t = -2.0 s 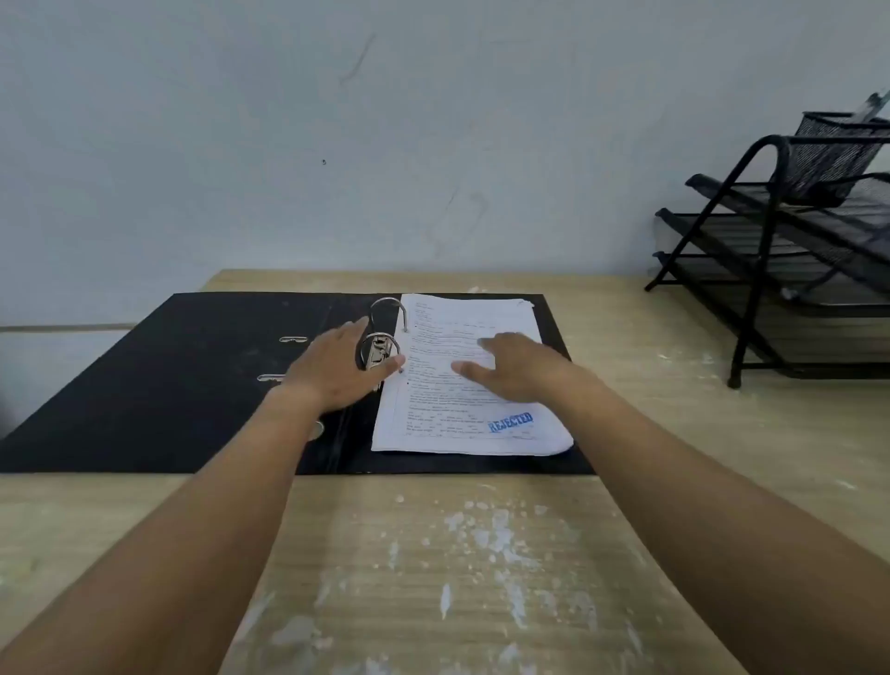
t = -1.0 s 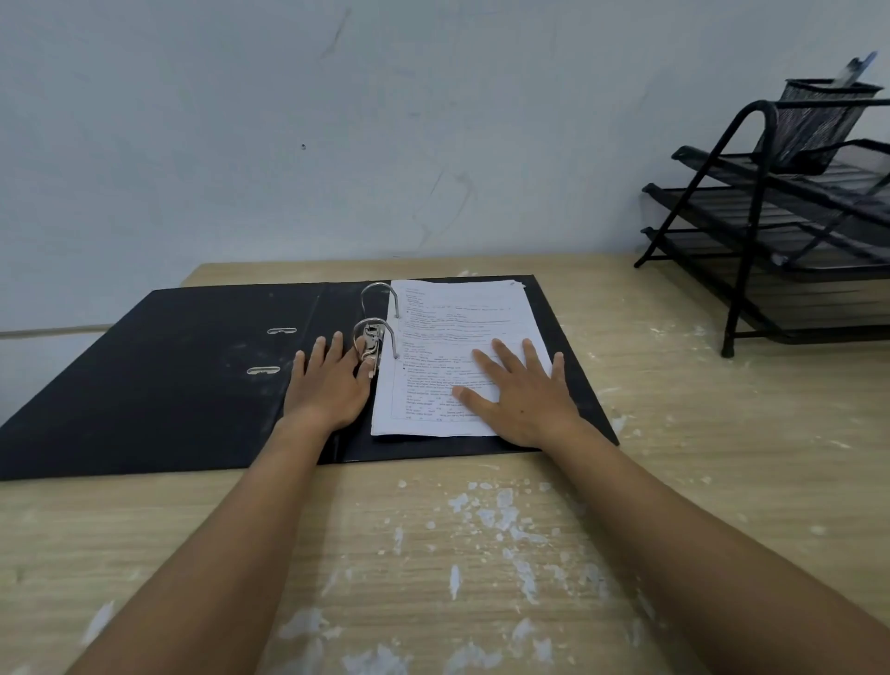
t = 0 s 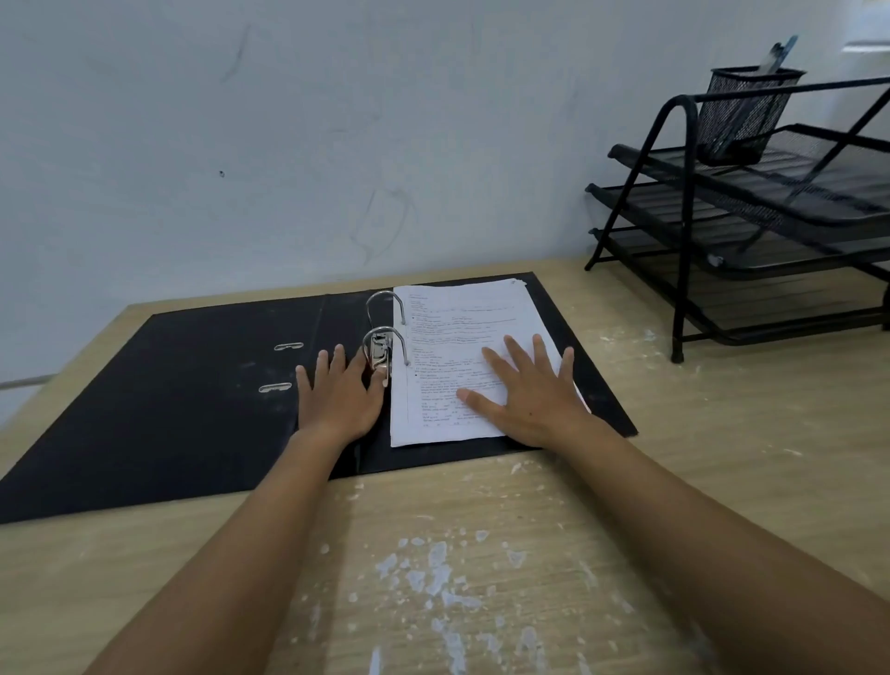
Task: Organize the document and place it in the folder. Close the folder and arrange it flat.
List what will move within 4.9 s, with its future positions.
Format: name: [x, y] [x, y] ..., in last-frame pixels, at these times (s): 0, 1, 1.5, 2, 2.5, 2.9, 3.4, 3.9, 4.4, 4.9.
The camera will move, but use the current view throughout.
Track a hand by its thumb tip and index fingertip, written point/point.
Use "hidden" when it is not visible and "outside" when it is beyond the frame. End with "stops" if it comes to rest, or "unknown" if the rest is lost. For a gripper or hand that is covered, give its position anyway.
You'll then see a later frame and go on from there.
black lever arch binder with papers: [334, 383] [391, 372] [393, 374] [398, 372] [396, 376] [396, 376] [393, 374] [391, 377] [404, 372] [403, 364]
left hand: [377, 367]/[364, 346] [434, 355]/[428, 334] [437, 357]/[428, 334] [409, 392]/[375, 361] [258, 438]/[211, 399] [184, 467]/[131, 439] [154, 440]/[91, 425] [47, 391]/outside [125, 366]/[114, 343] [143, 289]/[145, 261]
right hand: [464, 392]/[487, 344] [530, 383]/[543, 340] [534, 381]/[545, 338] [519, 369]/[539, 334] [344, 413]/[367, 345] [272, 489]/[300, 415] [273, 487]/[301, 415] [315, 447]/[285, 390] [331, 438]/[293, 377] [331, 429]/[310, 356]

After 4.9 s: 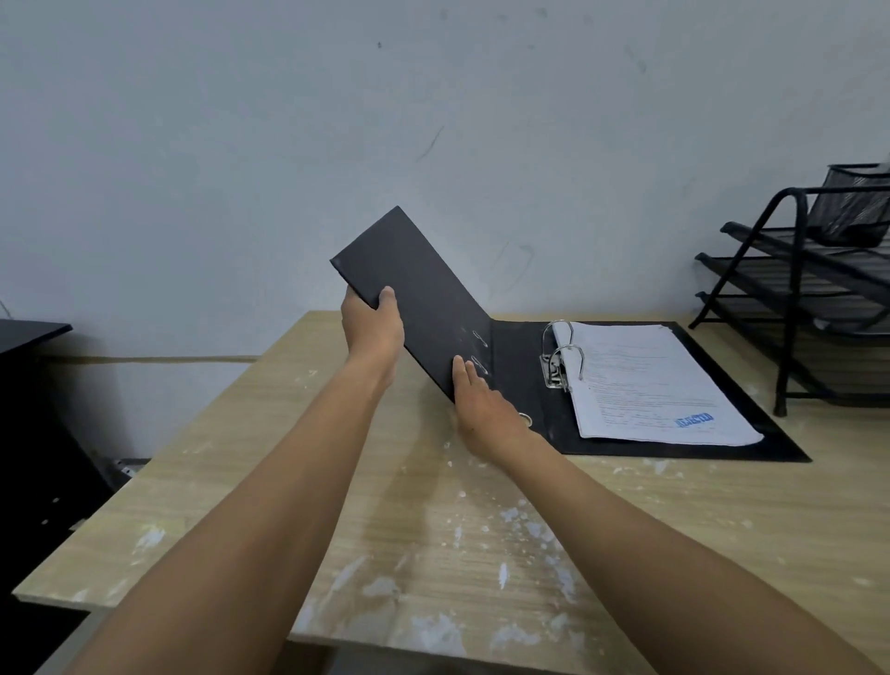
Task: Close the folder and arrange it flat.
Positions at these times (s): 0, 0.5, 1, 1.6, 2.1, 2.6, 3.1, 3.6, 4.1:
black lever arch binder with papers: [528, 373] [548, 360] [556, 362] [584, 367] [613, 346] [624, 347] [629, 354] [615, 367] [629, 370]
left hand: [385, 291]/[386, 274] [463, 255]/[470, 234] [506, 296]/[515, 258] [527, 344]/[536, 286] [589, 352]/[608, 300] [611, 368]/[639, 320] [526, 400]/[566, 350] [524, 398]/[570, 355] [529, 399]/[581, 367]
right hand: [470, 412]/[461, 356] [484, 400]/[491, 364] [493, 404]/[497, 369] [590, 429]/[603, 372] [684, 414]/[698, 348] [703, 341]/[680, 315] [728, 353]/[684, 319] [733, 401]/[682, 353] [746, 425]/[699, 367]

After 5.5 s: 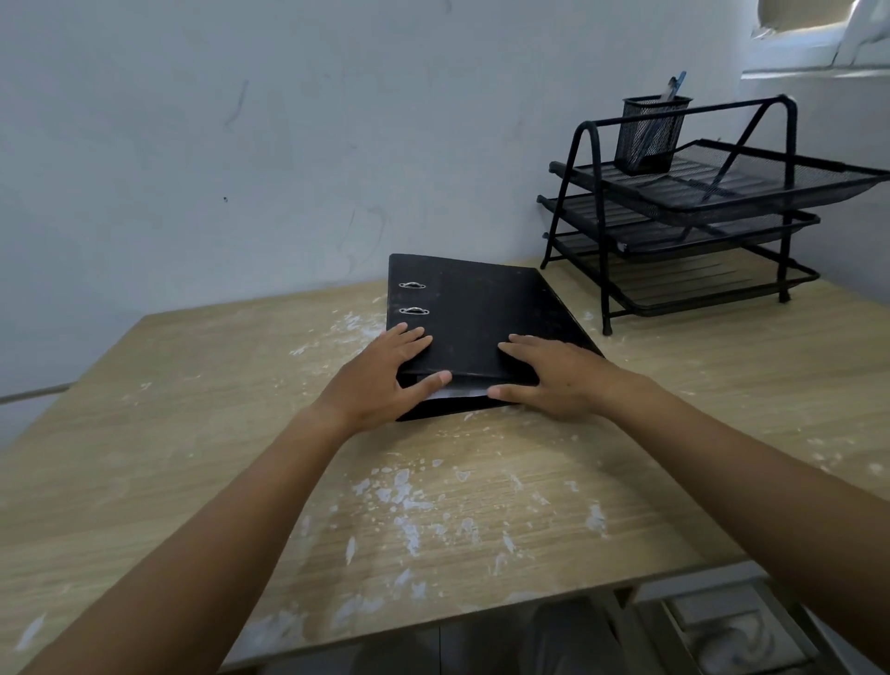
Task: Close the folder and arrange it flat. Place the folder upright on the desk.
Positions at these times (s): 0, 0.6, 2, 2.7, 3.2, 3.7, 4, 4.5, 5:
black lever arch binder with papers: [476, 331] [473, 327] [449, 337] [414, 345] [400, 345] [408, 342] [401, 340] [395, 346] [402, 348]
left hand: [442, 373]/[430, 332] [407, 306]/[405, 290] [407, 322]/[399, 305] [395, 376]/[369, 325] [386, 386]/[368, 315] [368, 394]/[356, 313] [367, 388]/[348, 324] [376, 414]/[355, 345] [388, 420]/[376, 332]
right hand: [490, 393]/[500, 338] [407, 381]/[433, 324] [540, 358]/[474, 324] [522, 332]/[488, 315] [473, 332]/[466, 336] [416, 411]/[439, 337] [429, 405]/[437, 327] [474, 394]/[464, 319] [495, 355]/[546, 286]

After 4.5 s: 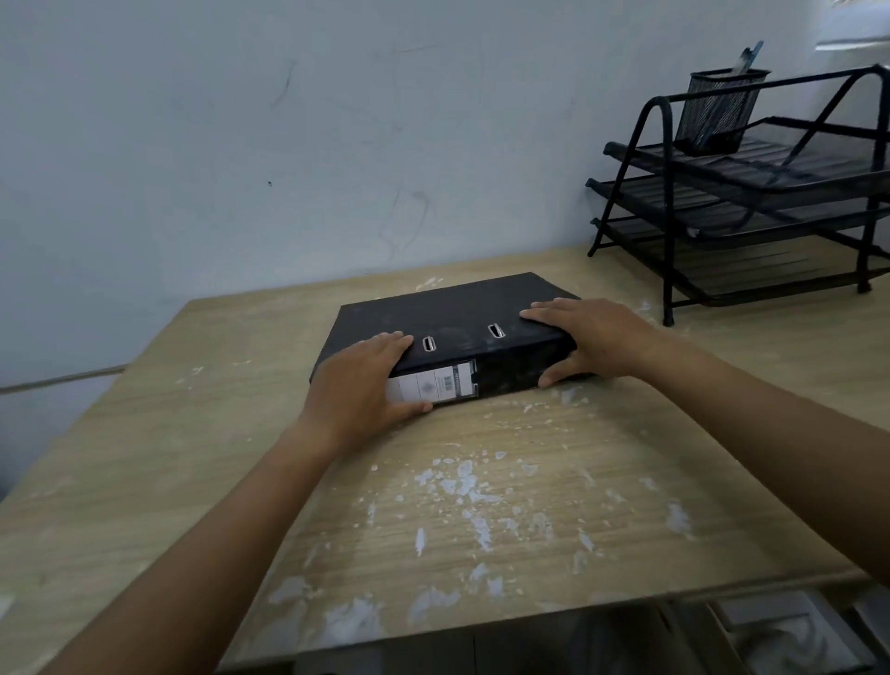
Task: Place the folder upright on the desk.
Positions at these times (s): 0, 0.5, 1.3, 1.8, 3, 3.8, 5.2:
black lever arch binder with papers: [452, 334] [461, 336] [450, 311] [418, 268] [257, 268] [92, 247] [113, 249]
left hand: [435, 404]/[411, 332] [446, 409]/[435, 319] [416, 395]/[385, 324] [410, 360]/[358, 304] [346, 357]/[262, 333] [200, 342]/[114, 307] [196, 326]/[128, 294]
right hand: [535, 385]/[521, 307] [558, 345]/[613, 272] [552, 270]/[566, 263] [478, 168]/[571, 159] [137, 197]/[235, 92] outside/[44, 63] outside/[96, 129]

